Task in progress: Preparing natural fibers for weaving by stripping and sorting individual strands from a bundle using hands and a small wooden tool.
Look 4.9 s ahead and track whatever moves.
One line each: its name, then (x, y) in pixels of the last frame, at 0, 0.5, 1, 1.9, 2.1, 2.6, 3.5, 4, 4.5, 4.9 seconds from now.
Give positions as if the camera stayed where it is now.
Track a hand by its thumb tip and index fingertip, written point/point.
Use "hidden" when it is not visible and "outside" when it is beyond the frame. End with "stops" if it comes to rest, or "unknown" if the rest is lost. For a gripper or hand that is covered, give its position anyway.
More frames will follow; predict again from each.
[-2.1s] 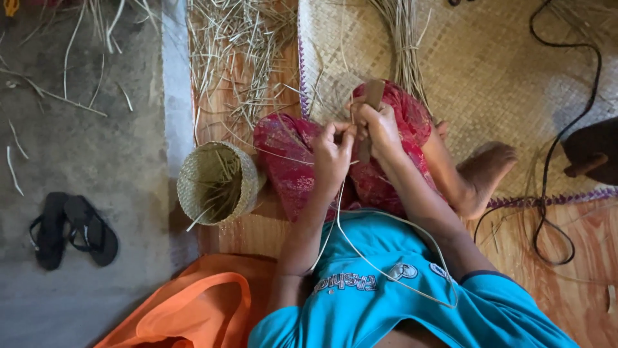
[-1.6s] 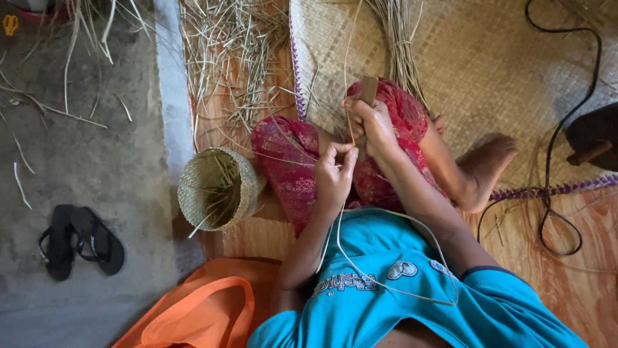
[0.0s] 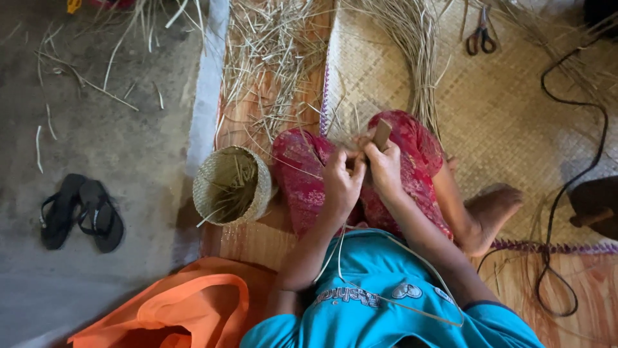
flat wooden tool: (379, 145) (374, 136) (368, 155) (374, 134) (378, 131) (372, 139) (366, 145) (360, 149) (355, 160) (356, 153)
long thin fiber strand: (353, 169) (356, 175) (348, 179) (363, 178) (370, 182) (353, 172) (356, 174) (351, 171) (346, 174) (339, 169)
left hand: (362, 159)/(359, 157) (364, 165)/(364, 164) (352, 157)/(351, 157) (369, 177)/(367, 175) (376, 186)/(373, 184) (353, 137)/(347, 138) (350, 142)/(346, 134) (340, 129)/(340, 127) (320, 106)/(321, 105) (328, 112)/(324, 110)
right hand: (363, 143)/(363, 140) (361, 133)/(360, 137) (349, 144)/(352, 145) (363, 132)/(360, 132) (364, 129)/(360, 130) (352, 142)/(353, 144) (352, 146)/(350, 139) (353, 157)/(349, 154) (347, 171)/(345, 153) (344, 160)/(344, 154)

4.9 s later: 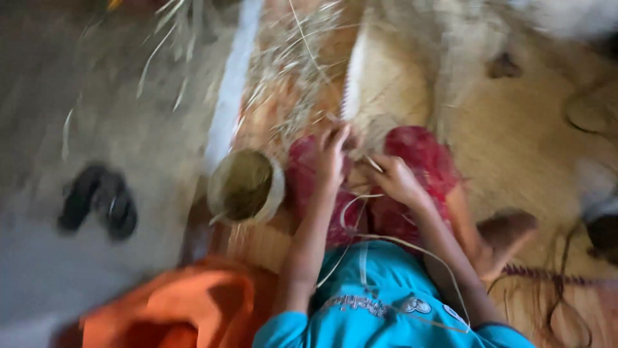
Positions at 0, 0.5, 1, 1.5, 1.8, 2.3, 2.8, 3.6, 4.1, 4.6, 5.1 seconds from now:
flat wooden tool: (376, 167) (405, 157) (406, 155) (418, 153) (445, 142) (392, 169) (408, 174) (410, 184) (407, 186) (408, 185) (402, 180)
long thin fiber strand: (357, 182) (379, 185) (379, 190) (375, 189) (356, 190) (369, 187) (379, 192) (381, 194) (380, 194) (378, 195) (373, 195)
left hand: (350, 127)/(347, 125) (380, 156)/(380, 156) (385, 159)/(385, 158) (379, 156)/(378, 155) (347, 148)/(347, 146) (369, 169)/(369, 167) (378, 173)/(375, 169) (380, 175)/(380, 179) (383, 180)/(381, 184) (374, 176)/(375, 179) (374, 175)/(372, 171)
right hand: (364, 173)/(364, 168) (378, 154)/(384, 152) (387, 154)/(394, 157) (398, 145)/(400, 145) (415, 133)/(421, 128) (371, 164)/(375, 159) (381, 174)/(388, 175) (387, 185)/(389, 186) (383, 189)/(387, 186) (383, 186)/(386, 189) (378, 181)/(380, 184)

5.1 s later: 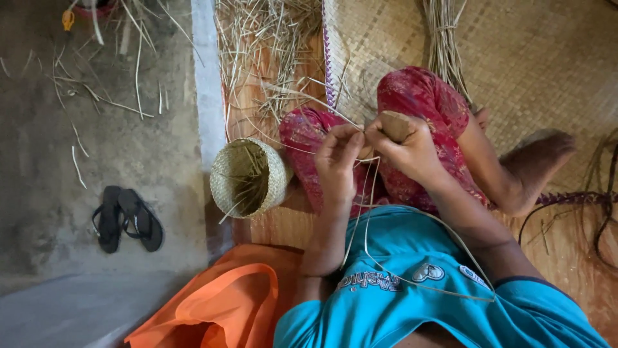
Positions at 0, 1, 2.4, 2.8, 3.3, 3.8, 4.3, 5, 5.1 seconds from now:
flat wooden tool: (395, 130) (366, 135) (383, 124) (380, 128) (394, 119) (386, 129) (388, 134) (385, 138) (384, 138)
long thin fiber strand: (367, 155) (352, 150) (371, 145) (366, 146) (378, 142) (369, 143) (365, 142) (366, 148) (366, 148)
left hand: (363, 132)/(360, 128) (330, 99)/(330, 97) (358, 114)/(358, 111) (350, 98)/(349, 97) (369, 114)/(369, 112) (359, 112)/(358, 105) (351, 111)/(358, 108) (359, 122)/(360, 115) (358, 121)/(360, 114)
right hand: (369, 137)/(371, 141) (353, 140)/(355, 132) (369, 124)/(367, 126) (366, 133)/(365, 135) (376, 125)/(377, 131) (371, 135)/(371, 140) (370, 138)/(371, 144) (370, 143)/(376, 147) (370, 144)/(375, 147)

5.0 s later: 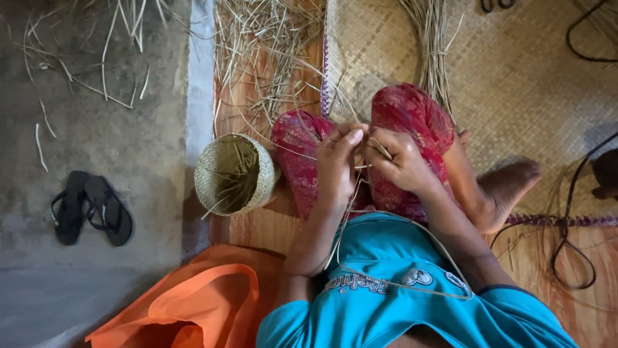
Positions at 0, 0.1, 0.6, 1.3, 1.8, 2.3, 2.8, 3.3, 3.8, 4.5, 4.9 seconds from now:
flat wooden tool: (381, 150) (380, 150) (369, 160) (384, 137) (381, 137) (384, 135) (377, 140) (381, 135) (383, 137) (379, 139) (376, 141)
left hand: (358, 132)/(358, 126) (357, 131)/(358, 125) (348, 116)/(350, 109) (354, 119)/(350, 112) (352, 119)/(349, 117) (359, 132)/(359, 129) (355, 125)/(354, 120) (360, 125)/(359, 120) (361, 132)/(361, 126) (358, 128)/(356, 122) (355, 133)/(354, 129)
right hand: (367, 153)/(372, 158) (367, 154)/(371, 157) (357, 167)/(360, 160) (353, 144)/(358, 139) (358, 141)/(361, 143) (366, 140)/(368, 145) (362, 142)/(364, 144) (364, 142)/(366, 147) (364, 143)/(367, 149) (365, 146)/(365, 145) (363, 148)/(362, 148)

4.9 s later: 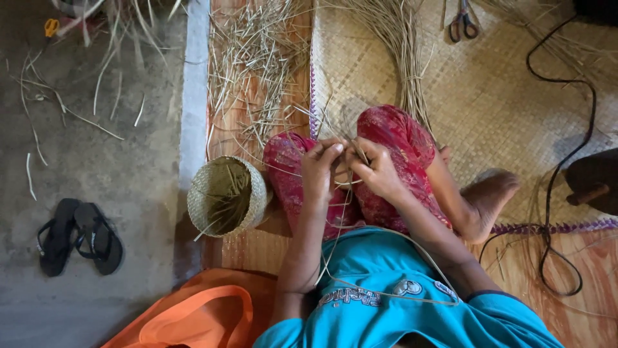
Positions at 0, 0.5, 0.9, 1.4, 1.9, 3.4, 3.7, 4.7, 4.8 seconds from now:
left hand: (341, 147)/(340, 144) (339, 139)/(337, 136) (331, 138)/(329, 136) (342, 143)/(339, 141) (338, 144)/(335, 142) (343, 142)/(341, 140) (332, 140)/(332, 139) stops
right hand: (349, 162)/(348, 162) (349, 164)/(348, 162) (345, 171)/(344, 166) (351, 163)/(348, 160) (349, 166)/(346, 162) (353, 171)/(353, 164) (348, 172)/(350, 164) (350, 176)/(353, 169) (349, 178)/(352, 171)

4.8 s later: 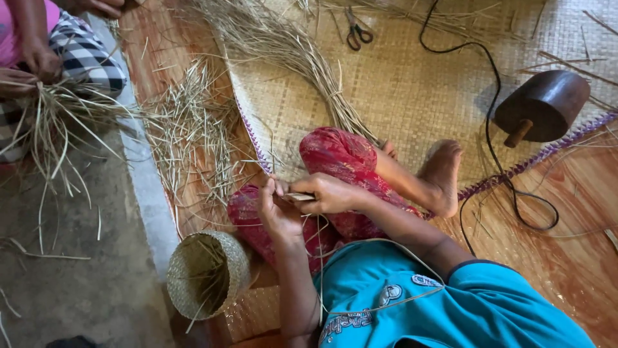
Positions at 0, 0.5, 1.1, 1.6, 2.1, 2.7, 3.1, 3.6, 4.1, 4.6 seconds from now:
flat wooden tool: (301, 196) (319, 165) (331, 152) (322, 180) (316, 181) (328, 184) (329, 179) (327, 179) (332, 175) (330, 174)
long thin fiber strand: (296, 211) (304, 202) (325, 200) (302, 209) (300, 208) (297, 201) (299, 198) (296, 201) (302, 194) (299, 194)
left hand: (270, 179)/(272, 181) (298, 183)/(297, 180) (324, 202)/(326, 206) (298, 194)/(302, 193) (294, 186)/(292, 184) (292, 189)/(288, 186) (295, 188)/(292, 188) (288, 184)/(288, 184) stops
right hand: (298, 210)/(299, 202) (296, 183)/(296, 175) (315, 144)/(318, 150) (300, 192)/(300, 183) (299, 193)/(302, 194) (309, 191)/(306, 185) (308, 187)/(310, 184) (307, 185)/(308, 180) (314, 181)/(311, 173) (312, 182)/(311, 174)

